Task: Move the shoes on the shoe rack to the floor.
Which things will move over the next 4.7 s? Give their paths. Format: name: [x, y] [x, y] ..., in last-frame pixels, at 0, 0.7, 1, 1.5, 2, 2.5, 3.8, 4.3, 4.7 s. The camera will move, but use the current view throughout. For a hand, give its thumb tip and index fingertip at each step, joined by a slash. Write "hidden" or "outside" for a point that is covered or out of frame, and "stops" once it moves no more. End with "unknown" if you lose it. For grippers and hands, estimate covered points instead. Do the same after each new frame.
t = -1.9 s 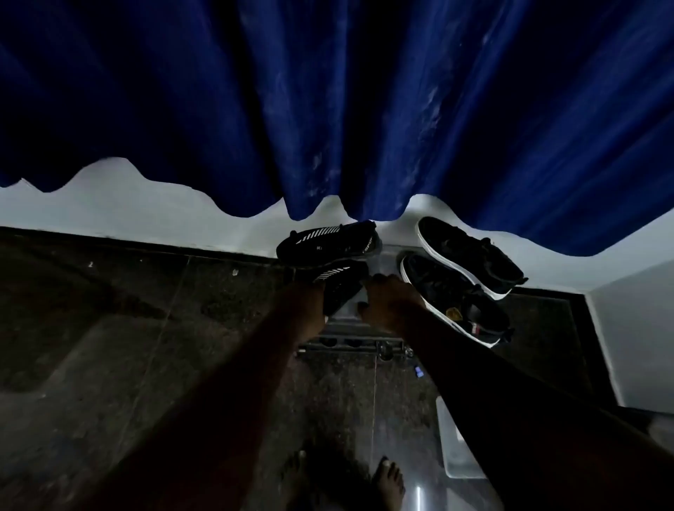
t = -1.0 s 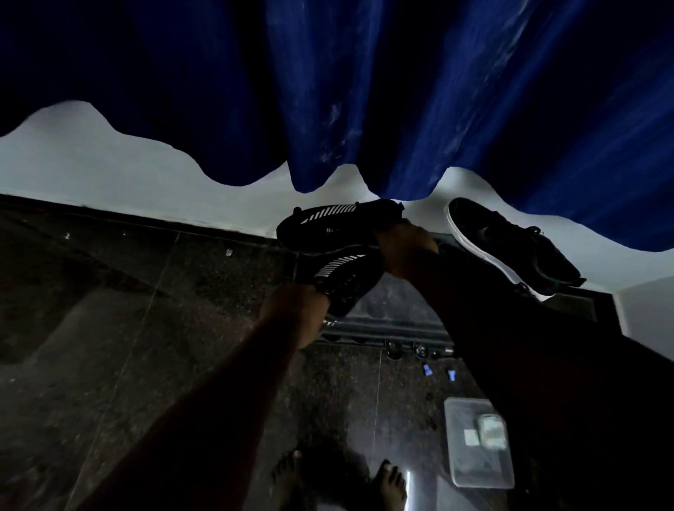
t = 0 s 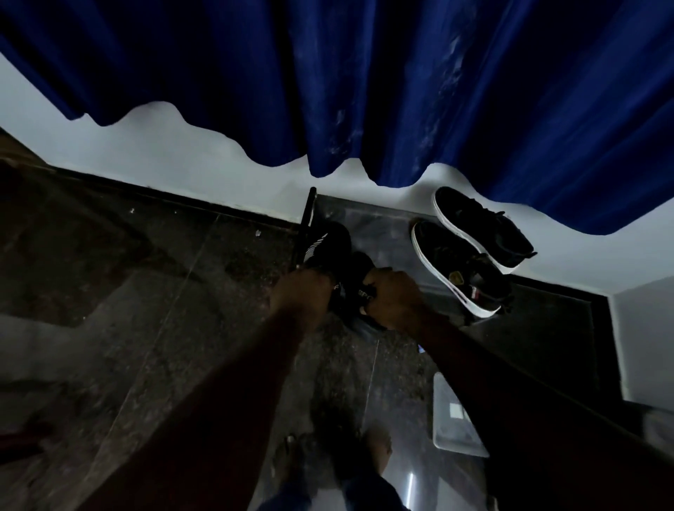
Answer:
black sport shoe with white stripes: [325, 251] [308, 331] [317, 344] [326, 337] [322, 346] [323, 344] [319, 352] stops
black sport shoe with white stripes: [360, 287] [324, 375] [336, 378] [344, 353] [346, 352] [347, 351] hidden hidden [354, 372]
black sneaker with white sole: [458, 269] [458, 269] [458, 269] hidden hidden hidden [451, 257] [443, 257] [437, 279]
black sneaker with white sole: [482, 229] [482, 229] hidden hidden hidden hidden [480, 229] [478, 242] [482, 286]
left hand: [318, 285]/[319, 280] [296, 383]/[296, 377] [314, 390]/[314, 383] [324, 373]/[325, 367] [317, 378]/[313, 377] [334, 376]/[336, 368] [510, 315]/[493, 295] [483, 303]/[471, 299] [448, 321]/[442, 316]
right hand: [363, 311]/[365, 287] [326, 399]/[329, 384] [334, 398]/[337, 386] [339, 377]/[343, 367] [332, 384]/[333, 378] [341, 381]/[345, 376] [515, 268]/[521, 239] [512, 289]/[513, 279] [491, 336]/[495, 321]

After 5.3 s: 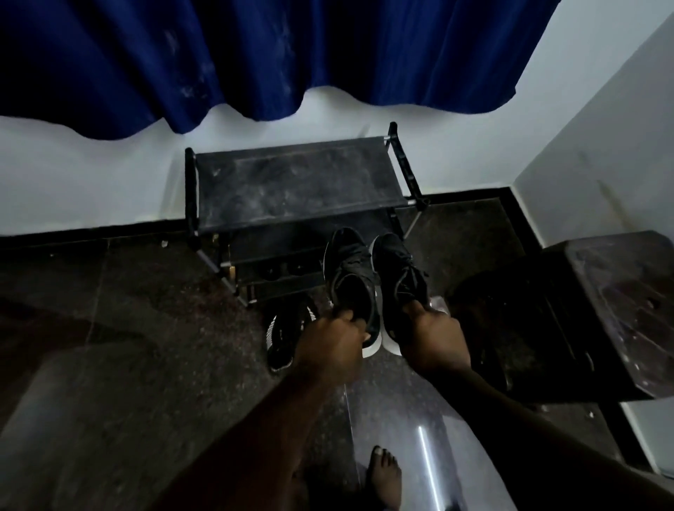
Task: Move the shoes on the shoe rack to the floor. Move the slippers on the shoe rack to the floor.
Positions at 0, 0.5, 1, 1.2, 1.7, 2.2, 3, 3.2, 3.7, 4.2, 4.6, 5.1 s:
black sneaker with white sole: [352, 282] [350, 323] [337, 323] [337, 321] [336, 320] [339, 330] stops
black sneaker with white sole: [399, 284] [386, 319] [365, 322] [362, 319] [361, 318] [364, 336] stops
flat black slipper: [270, 268] [270, 268] [270, 268] [270, 268] [270, 268] [270, 268] [270, 268] [270, 268] [269, 263] [305, 340] [341, 456] [334, 470]
flat black slipper: [296, 262] [296, 262] [296, 262] [296, 262] [296, 262] [296, 262] [296, 262] [296, 262] [293, 258] [326, 333] [356, 419] [353, 441]
left hand: [362, 333]/[356, 330] [362, 354]/[357, 350] [343, 354]/[344, 347] [341, 351]/[343, 344] [339, 357]/[339, 354] [327, 335]/[328, 329] [275, 291]/[271, 293] [273, 280]/[269, 286] [273, 273]/[280, 277] [297, 338]/[299, 330] [328, 450]/[325, 439] [329, 470]/[326, 463]
right hand: [398, 326]/[406, 312] [397, 350]/[393, 337] [373, 346]/[370, 337] [368, 342]/[366, 333] [363, 348]/[363, 342] [339, 331]/[343, 324] [298, 295]/[301, 293] [292, 286]/[298, 279] [297, 280]/[298, 273] [331, 333]/[334, 340] [352, 431]/[359, 425] [353, 446]/[359, 450]

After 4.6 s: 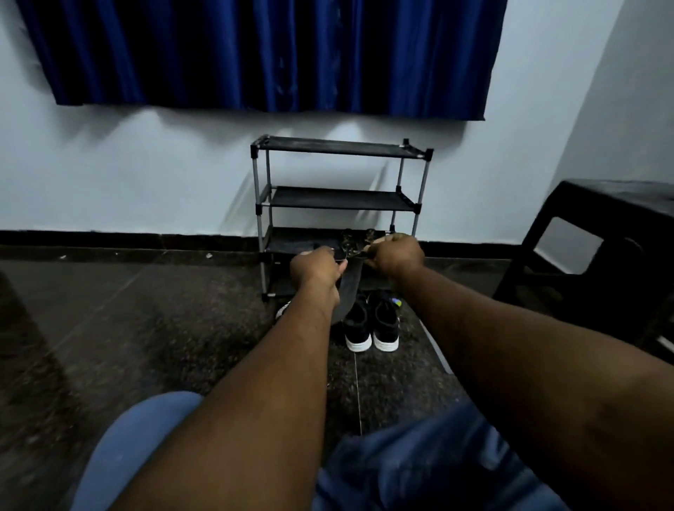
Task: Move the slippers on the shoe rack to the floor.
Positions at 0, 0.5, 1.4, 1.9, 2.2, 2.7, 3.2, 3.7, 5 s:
flat black slipper: [345, 282] [335, 286] [333, 355] [329, 373] [333, 367] [342, 366] [355, 367] [351, 361] hidden
flat black slipper: [365, 253] [361, 284] [356, 353] [350, 387] [353, 380] [361, 380] [373, 381] [369, 377] [339, 371]
left hand: [332, 257]/[329, 250] [329, 285]/[327, 276] [334, 377]/[332, 357] [333, 420]/[328, 406] [335, 410]/[326, 409] [336, 409]/[327, 402] [345, 411]/[340, 404] [340, 410]/[332, 401] unknown
right hand: [360, 253]/[369, 249] [360, 286]/[366, 278] [356, 359]/[353, 349] [353, 416]/[354, 412] [352, 405]/[356, 406] [368, 406]/[367, 405] [379, 411]/[376, 410] [379, 411]/[377, 410] [340, 430]/[338, 434]

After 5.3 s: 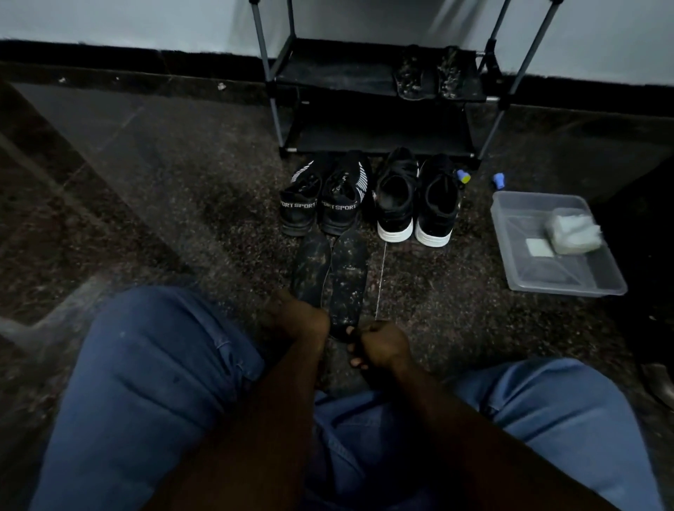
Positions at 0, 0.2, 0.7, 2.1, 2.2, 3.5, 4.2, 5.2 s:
black slipper with white specks: [409, 74] [409, 74] [409, 74] [426, 148] [426, 162] [398, 288] [384, 284] [399, 282]
black slipper with white specks: [449, 73] [449, 73] [449, 73] [466, 156] [470, 169] [430, 283] stops
left hand: [320, 309]/[278, 297] [346, 291]/[333, 269] [424, 160]/[419, 159] [455, 179]/[448, 166] [461, 198]/[454, 183] [413, 346]/[420, 343] [402, 346]/[410, 343] [403, 334]/[414, 325]
right hand: [351, 334]/[353, 342] [368, 303]/[369, 321] [446, 151]/[450, 160] [491, 169]/[485, 185] [494, 181]/[493, 205] [440, 326]/[429, 323] [433, 330]/[431, 331] [432, 324]/[466, 320]

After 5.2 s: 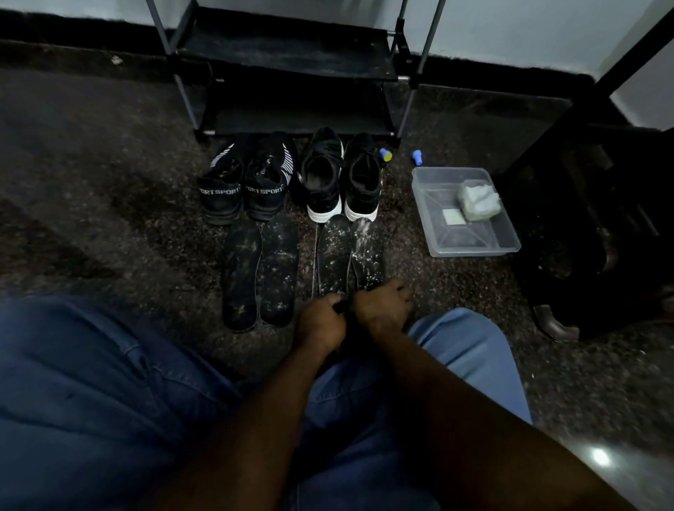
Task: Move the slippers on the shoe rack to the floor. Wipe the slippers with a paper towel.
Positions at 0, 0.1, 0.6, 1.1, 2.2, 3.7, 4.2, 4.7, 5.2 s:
pack of white paper towels: [479, 201] [479, 201] [479, 201] [479, 201] [463, 203] [452, 246] [457, 250] [452, 244] [467, 243]
white paper towel: hidden hidden hidden hidden hidden hidden [455, 235] [454, 238] [491, 205]
clear plastic tray: [464, 212] [464, 212] [464, 212] [464, 212] [461, 216] [453, 246] stops
left hand: [337, 310]/[347, 300] [339, 309]/[350, 299] [344, 283]/[353, 274] [412, 221]/[422, 216] [434, 224]/[439, 212] [441, 250]/[439, 236] [444, 238]/[448, 230] [445, 237]/[446, 225] [463, 238]/[466, 219]
right hand: [363, 297]/[393, 289] [363, 294]/[383, 284] [362, 269]/[361, 264] [439, 212]/[440, 211] [460, 217]/[468, 221] [468, 241]/[470, 243] [472, 232]/[466, 225] [463, 250]/[469, 249] [512, 192]/[507, 200]

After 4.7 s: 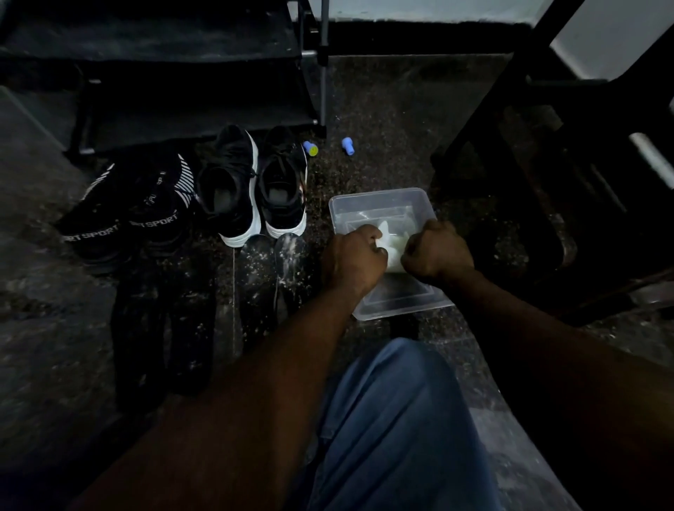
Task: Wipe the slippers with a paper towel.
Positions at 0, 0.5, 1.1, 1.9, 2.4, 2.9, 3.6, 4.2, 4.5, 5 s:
flat black slipper: [140, 337] [140, 337] [140, 337] [137, 304] [144, 315] [169, 323] [177, 333] [176, 346] [177, 350] [182, 354]
pack of white paper towels: [391, 253] [407, 250] [392, 251] [371, 253] stops
white paper towel: [394, 242] [426, 204] [363, 235] [223, 349] [192, 343] [172, 304] [151, 291] [129, 260] [98, 268] [119, 248]
left hand: [379, 248]/[380, 232] [400, 246]/[401, 222] [354, 261]/[355, 253] [142, 334]/[99, 320] [125, 309]/[121, 308] [162, 337]/[166, 311] [72, 257]/[161, 263] [90, 258]/[165, 257] [80, 259]/[143, 244] [91, 257]/[161, 256]
right hand: [405, 256]/[414, 252] [446, 186]/[444, 194] [371, 211]/[370, 221] [216, 339]/[224, 343] [186, 335]/[187, 335] [166, 290]/[172, 306] [148, 282]/[150, 295] [131, 259]/[136, 247] [106, 276]/[102, 258] [117, 267]/[112, 250]

